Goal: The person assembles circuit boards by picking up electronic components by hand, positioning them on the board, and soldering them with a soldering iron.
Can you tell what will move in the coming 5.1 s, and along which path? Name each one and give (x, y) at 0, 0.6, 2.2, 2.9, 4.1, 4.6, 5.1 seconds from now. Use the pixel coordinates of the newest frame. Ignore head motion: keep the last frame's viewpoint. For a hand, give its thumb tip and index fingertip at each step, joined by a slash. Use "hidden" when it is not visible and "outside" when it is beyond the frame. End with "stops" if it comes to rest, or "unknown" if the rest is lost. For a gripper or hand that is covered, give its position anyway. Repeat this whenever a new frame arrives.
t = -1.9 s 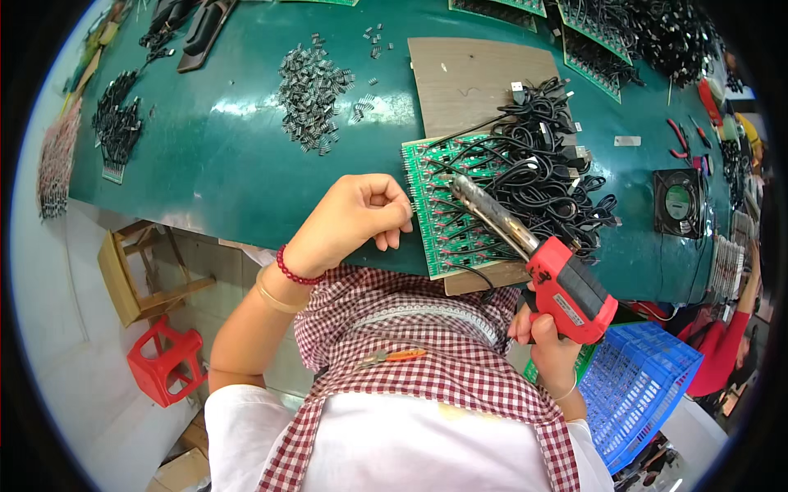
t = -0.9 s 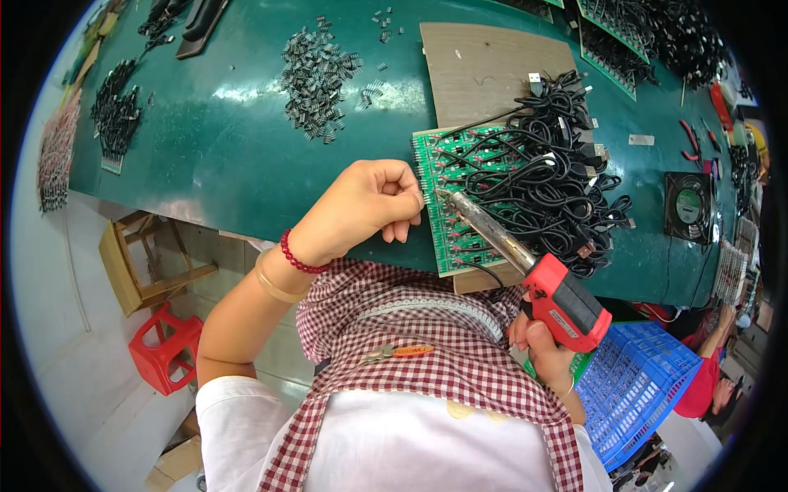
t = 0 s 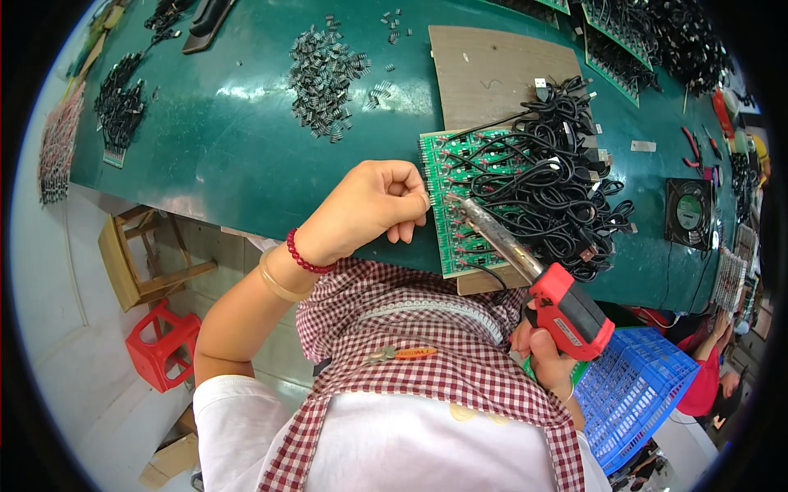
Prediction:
red soldering gun: (559, 298) (562, 297) (553, 254) (530, 238) (568, 301) (557, 296) (560, 298)
small black electronic component: hidden hidden (495, 295) (477, 283) (432, 217) stops
right hand: (526, 336)/(527, 303) (533, 336)/(534, 299) (504, 300)/(512, 282) (489, 284)/(497, 262) (546, 339)/(539, 305) (529, 334)/(531, 297) (534, 337)/(532, 301)

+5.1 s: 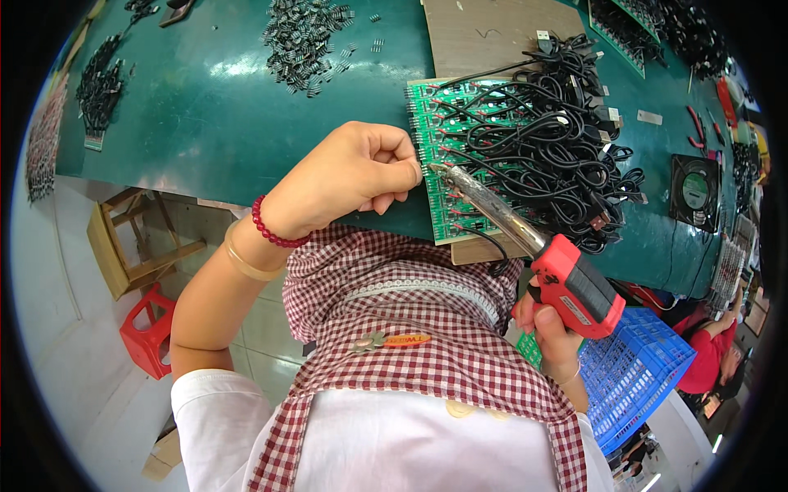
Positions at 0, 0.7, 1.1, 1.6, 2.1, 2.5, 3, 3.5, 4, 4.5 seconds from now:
red soldering gun: (565, 271) (582, 276) (600, 278) (625, 260) (582, 246) (542, 236) (554, 232) (587, 278) (567, 279) (568, 280)
small black electronic component: hidden hidden hidden hidden (501, 290) (477, 291) (480, 287) (424, 187) stops
left hand: (421, 173)/(410, 183) (415, 171)/(407, 180) (378, 48)/(369, 47) (320, 79)/(316, 79) (492, 291)/(493, 283) (466, 290)/(468, 286) (461, 290)/(466, 287) (414, 192)/(409, 200) stops
right hand: (537, 314)/(534, 273) (555, 320)/(546, 278) (564, 321)/(556, 272) (599, 306)/(582, 254) (500, 293)/(513, 271) (482, 295)/(500, 254) (486, 287)/(492, 270) (566, 321)/(557, 273) (539, 317)/(537, 277) (539, 316)/(538, 277)

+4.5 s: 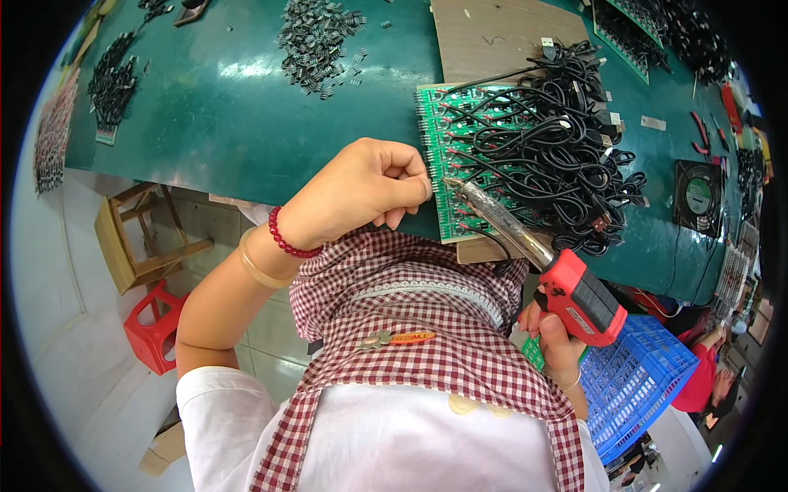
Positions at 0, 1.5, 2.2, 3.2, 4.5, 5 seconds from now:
red soldering gun: (571, 283) (593, 284) (605, 253) (587, 243) (571, 293) (559, 293)
small black electronic component: hidden hidden (491, 271) (505, 290) (436, 202) (435, 201)
left hand: (425, 192)/(420, 200) (350, 69)/(335, 68) (485, 264)/(493, 267) (493, 293)/(495, 284) (430, 206)/(421, 210) (429, 206)/(423, 209)
right hand: (542, 317)/(542, 280) (567, 326)/(559, 281) (525, 298)/(555, 249) (513, 286)/(521, 275) (535, 324)/(544, 293) (520, 326)/(527, 315)

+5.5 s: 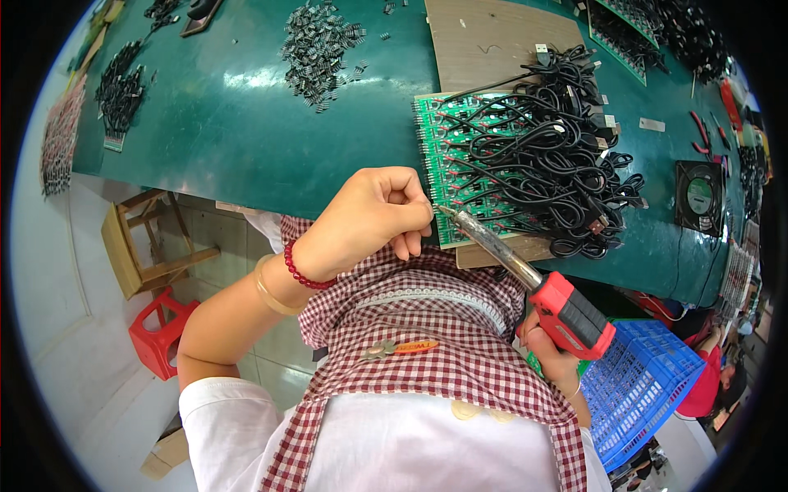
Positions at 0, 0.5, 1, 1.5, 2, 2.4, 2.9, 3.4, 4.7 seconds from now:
red soldering gun: (559, 303) (560, 303) (572, 304) (563, 305) (608, 287) (565, 255) (554, 255) (579, 300) (557, 313)
small black electronic component: hidden hidden hidden hidden hidden (491, 307) (489, 305) (434, 223) (435, 223)
left hand: (428, 213)/(423, 216) (429, 213)/(423, 217) (430, 213)/(424, 217) (328, 89)/(315, 82) (366, 133)/(363, 134) (485, 305)/(483, 301) (474, 311)/(471, 308) (429, 219)/(423, 231) (430, 220)/(422, 229)
right hand: (520, 338)/(526, 327) (521, 337)/(528, 323) (533, 336)/(541, 304) (527, 338)/(530, 320) (560, 326)/(566, 288) (498, 304)/(502, 298) (495, 307)/(500, 289) (545, 337)/(552, 295) (521, 349)/(525, 336)

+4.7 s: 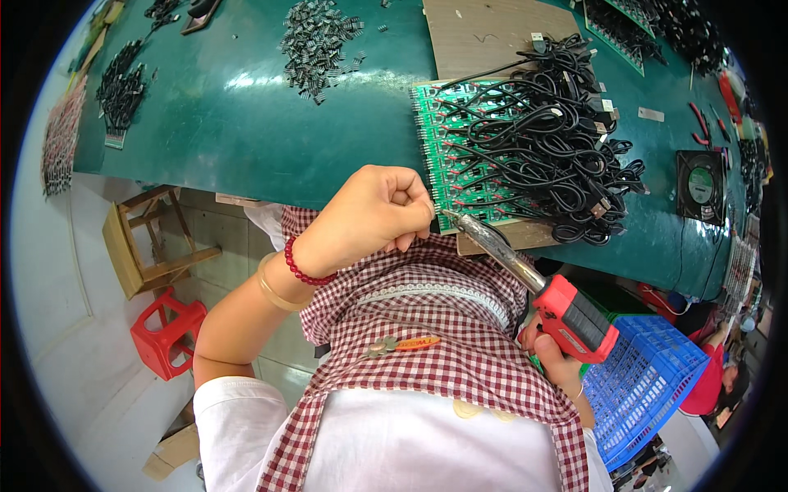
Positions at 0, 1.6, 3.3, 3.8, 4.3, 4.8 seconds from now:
red soldering gun: (561, 305) (727, 380) (559, 309) (561, 309) (562, 314) (580, 312)
left hand: (430, 208)/(423, 218) (453, 195)/(457, 196) (433, 224)/(427, 229) stops

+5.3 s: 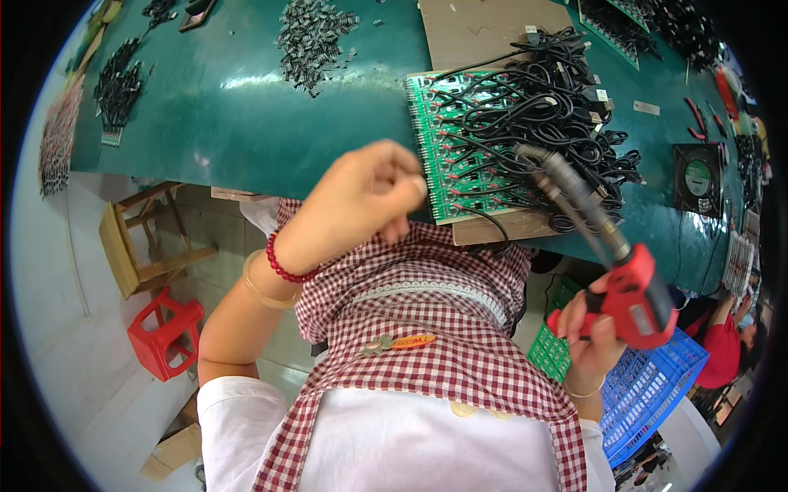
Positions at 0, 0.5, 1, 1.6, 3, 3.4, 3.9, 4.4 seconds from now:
red soldering gun: (632, 283) (566, 14) (565, 22) (689, 164) (702, 192) (718, 222) (584, 176) (559, 163)
green circuit board panel with USB cables: (492, 139) (486, 145) (491, 142) outside (113, 70) stops
green circuit board panel with USB cables: hidden hidden hidden (526, 143) (510, 153) (497, 145) stops
left hand: (419, 201)/(419, 205) (439, 111)/(448, 104) (435, 109)/(453, 101) unknown
right hand: (594, 322)/(588, 276) (581, 37)/(538, 17) (577, 31)/(535, 23) (691, 181)/(676, 156) (700, 204)/(682, 183) (716, 241)/(699, 209) (510, 246)/(538, 187) (499, 227)/(508, 212)

